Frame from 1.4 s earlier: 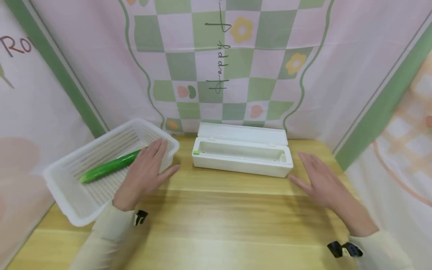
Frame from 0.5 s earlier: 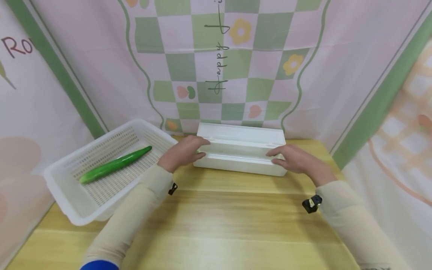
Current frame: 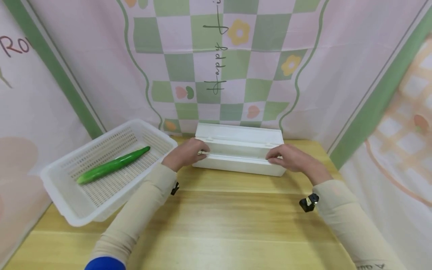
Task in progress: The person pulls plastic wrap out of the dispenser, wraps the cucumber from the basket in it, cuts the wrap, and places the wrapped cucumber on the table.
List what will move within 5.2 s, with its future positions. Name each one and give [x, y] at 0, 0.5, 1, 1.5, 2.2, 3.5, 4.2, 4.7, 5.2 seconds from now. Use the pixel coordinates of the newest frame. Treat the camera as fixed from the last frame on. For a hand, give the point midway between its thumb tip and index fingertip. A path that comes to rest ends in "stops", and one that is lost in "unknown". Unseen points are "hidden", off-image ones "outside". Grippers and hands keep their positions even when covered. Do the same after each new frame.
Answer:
clear plastic wrap sheet: [237, 157] [237, 157] [238, 154] [238, 152] [238, 150] [239, 148] [241, 148] stops
left hand: [215, 158] [217, 156] [217, 156] [218, 151] [218, 147] [217, 143] [214, 142] [213, 138] [212, 137]
right hand: [277, 162] [277, 161] [277, 155] [276, 153] [277, 153] [281, 151] [287, 150] [291, 146] [293, 144]

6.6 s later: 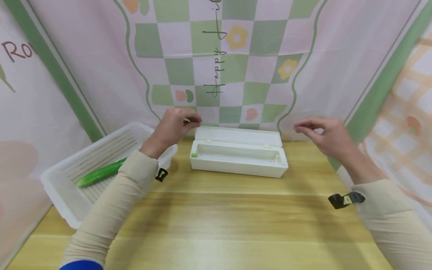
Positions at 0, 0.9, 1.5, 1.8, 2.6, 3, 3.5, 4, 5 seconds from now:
clear plastic wrap sheet: [243, 140] [245, 139] [247, 156] [246, 168] [238, 189] stops
left hand: [210, 123] [208, 121] [203, 158] [203, 181] [204, 220] [210, 215] [208, 218] [203, 220] [193, 176]
right hand: [306, 129] [319, 123] [326, 156] [321, 179] [297, 224] [286, 224] [283, 226] [292, 235] [299, 178]

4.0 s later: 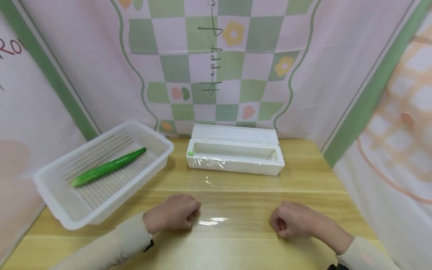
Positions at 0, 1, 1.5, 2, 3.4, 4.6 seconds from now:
green cucumber: [109, 167] [109, 167] [109, 167] [109, 167] [111, 167] [114, 155]
left hand: [199, 219] [189, 175] [156, 147] [125, 150] [109, 175] [113, 160]
right hand: [289, 232] [295, 176] [292, 162] stops

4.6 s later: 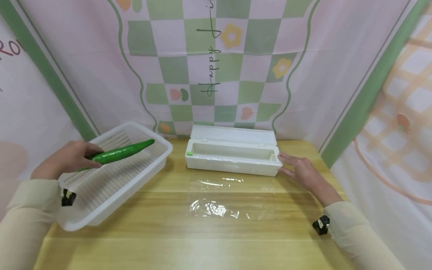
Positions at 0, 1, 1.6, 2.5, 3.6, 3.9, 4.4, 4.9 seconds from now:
green cucumber: [113, 155] [154, 148] [187, 155] [220, 174] [236, 197] [237, 200] stops
left hand: [112, 160] [153, 153] [183, 159] [214, 177] [231, 198] [232, 200] stops

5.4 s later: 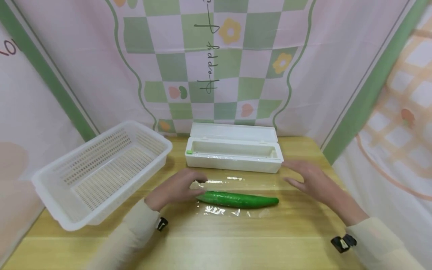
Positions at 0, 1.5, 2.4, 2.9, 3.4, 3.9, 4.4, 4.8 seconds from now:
left hand: [216, 188] [203, 213] [205, 208] [205, 207] [205, 199] [207, 189] [206, 210] [205, 199]
right hand: [290, 171] [284, 216] [286, 209] [287, 207] [285, 202] [282, 199] stops

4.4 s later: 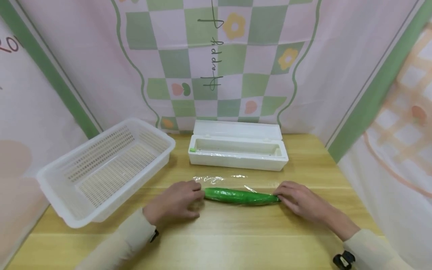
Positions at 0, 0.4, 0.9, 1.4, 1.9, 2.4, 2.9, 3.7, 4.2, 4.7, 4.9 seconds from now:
left hand: [209, 208] [208, 197] [215, 184] [219, 188] [219, 195] [219, 195] [219, 196] [220, 193] [220, 191] [227, 185] [234, 190]
right hand: [285, 197] [285, 197] [285, 198] [284, 197] [285, 196] [284, 198] [280, 206] [280, 204] [281, 201] [280, 198] [279, 197]

